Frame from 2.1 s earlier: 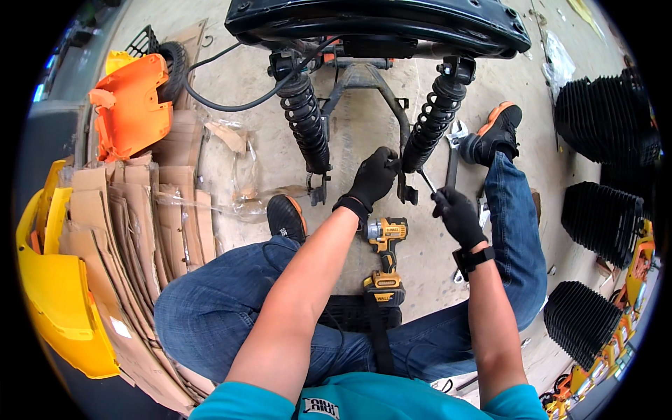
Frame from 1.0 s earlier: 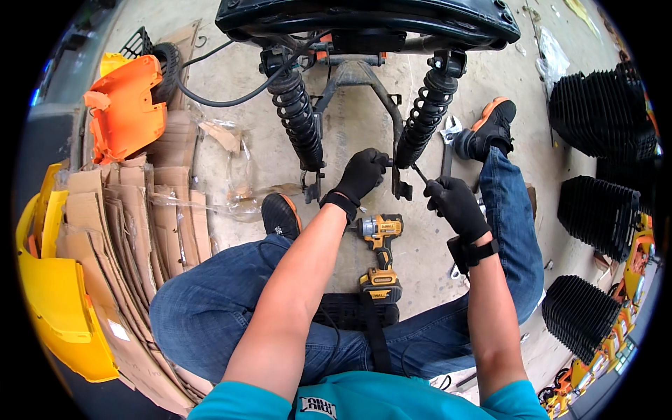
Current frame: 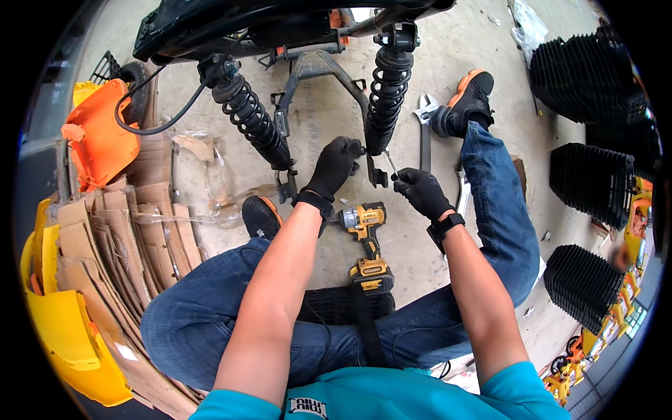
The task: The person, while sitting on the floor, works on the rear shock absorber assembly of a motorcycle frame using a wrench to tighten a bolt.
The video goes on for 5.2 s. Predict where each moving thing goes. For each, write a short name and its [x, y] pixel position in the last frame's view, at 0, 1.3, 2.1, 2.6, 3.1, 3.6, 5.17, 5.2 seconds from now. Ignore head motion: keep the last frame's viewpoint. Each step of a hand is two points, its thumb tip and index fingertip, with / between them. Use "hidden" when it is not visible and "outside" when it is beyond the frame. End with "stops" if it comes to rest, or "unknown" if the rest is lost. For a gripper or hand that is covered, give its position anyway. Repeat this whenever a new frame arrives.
small steel combination wrench: [393, 166] [393, 168] [388, 164] [395, 168] [395, 164] [387, 164] [383, 197] [383, 197]
right hand: [397, 183]/[396, 179] [395, 187]/[395, 188] [384, 177]/[381, 174] [397, 183]/[398, 187] [401, 175]/[398, 180] [386, 178]/[384, 178] [387, 149]/[380, 145] [387, 149]/[380, 146]

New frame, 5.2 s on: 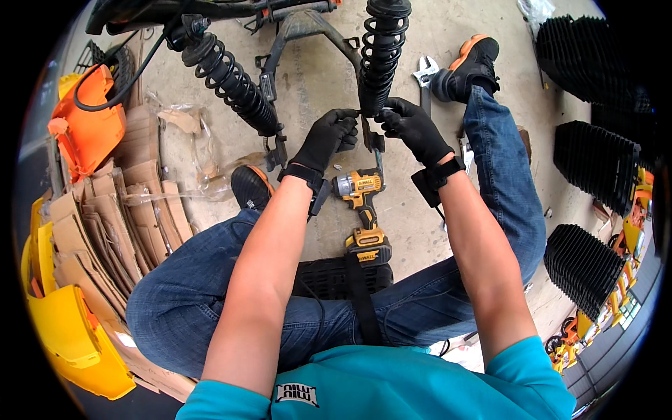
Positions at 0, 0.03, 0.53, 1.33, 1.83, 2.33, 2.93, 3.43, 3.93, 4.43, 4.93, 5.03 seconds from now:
small dark hex key tool: [352, 113] [352, 114] [362, 158] hidden hidden hidden [352, 164] stops
left hand: [351, 119]/[356, 117] [352, 120]/[357, 119] [359, 147]/[363, 158] [319, 152]/[319, 153] [328, 162]/[328, 160] [340, 160]/[339, 155] [343, 127]/[344, 120] [355, 120]/[355, 111] [364, 127]/[360, 112] [367, 126]/[366, 112] stops
right hand: [383, 111]/[375, 108] [383, 112]/[375, 108] [373, 158]/[369, 154] [343, 163]/[342, 157] [359, 163]/[361, 158] [396, 127]/[394, 126] [382, 105]/[377, 105] [377, 110]/[375, 112] [382, 111]/[380, 113] [379, 118]/[373, 108] stops

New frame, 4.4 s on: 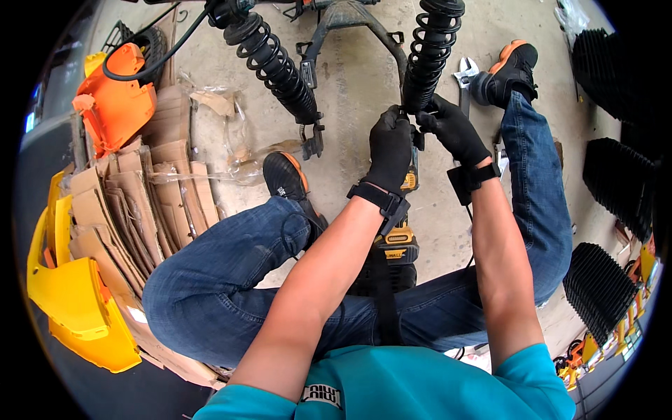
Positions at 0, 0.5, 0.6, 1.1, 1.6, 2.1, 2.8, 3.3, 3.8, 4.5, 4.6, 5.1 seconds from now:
left hand: [408, 122]/[407, 108] [408, 120]/[406, 108] [408, 121]/[406, 109] [410, 124]/[402, 108] [406, 126]/[399, 107] [399, 116]/[401, 108] [395, 107]/[395, 110] [396, 106]/[393, 108] [404, 112]/[400, 116] [412, 125]/[404, 106] [413, 128]/[406, 109] [415, 127]/[411, 111]
right hand: [420, 115]/[415, 104] [420, 113]/[414, 106] [420, 114]/[414, 106] [422, 113]/[415, 110] [419, 113]/[413, 108] [424, 108]/[416, 108] [419, 106]/[417, 109] [423, 105]/[418, 110] [418, 116]/[416, 123] [418, 115]/[415, 112] stops

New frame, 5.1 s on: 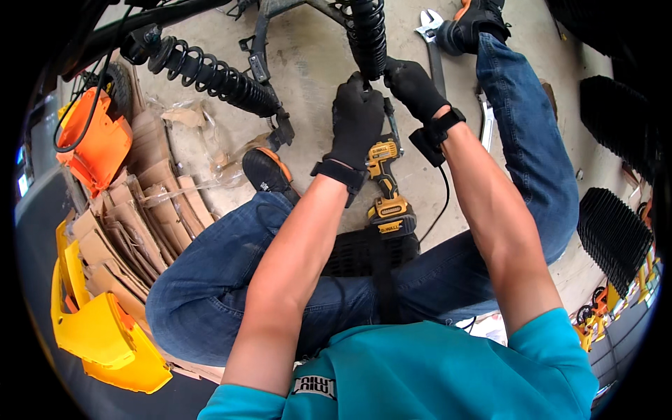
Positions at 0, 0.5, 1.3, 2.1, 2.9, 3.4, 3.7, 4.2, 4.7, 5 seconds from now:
left hand: [378, 93]/[373, 78] [369, 93]/[363, 74] [374, 95]/[360, 81] [280, 92]/[291, 71] unknown
right hand: [385, 77]/[378, 72] [381, 71]/[382, 83] [403, 64]/[399, 80] [460, 70]/[450, 70] unknown

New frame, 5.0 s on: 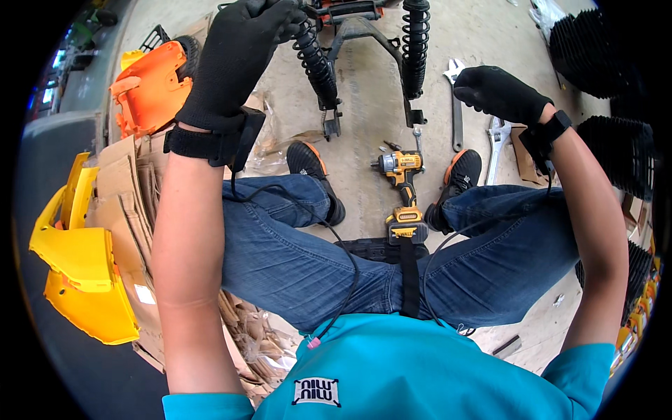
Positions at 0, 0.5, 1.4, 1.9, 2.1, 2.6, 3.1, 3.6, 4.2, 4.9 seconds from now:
left hand: outside/[306, 5] outside/[308, 4] outside outside [220, 8]/outside [256, 29]/[252, 14] outside outside outside outside

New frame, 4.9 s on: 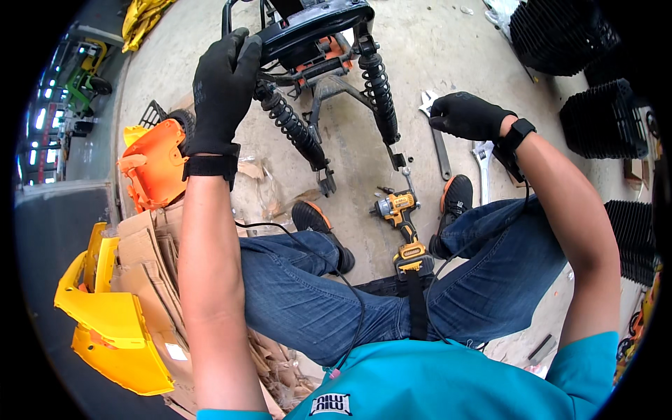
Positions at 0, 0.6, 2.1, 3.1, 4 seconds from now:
left hand: [255, 44]/[246, 36] [226, 47]/[220, 39] [213, 57]/[218, 64] [260, 44]/[249, 33] [255, 53]/[245, 30]
right hand: [434, 123]/[439, 119] [476, 83]/[480, 92] [472, 89]/[478, 98] [486, 153]/[491, 148] [473, 180]/[483, 173]

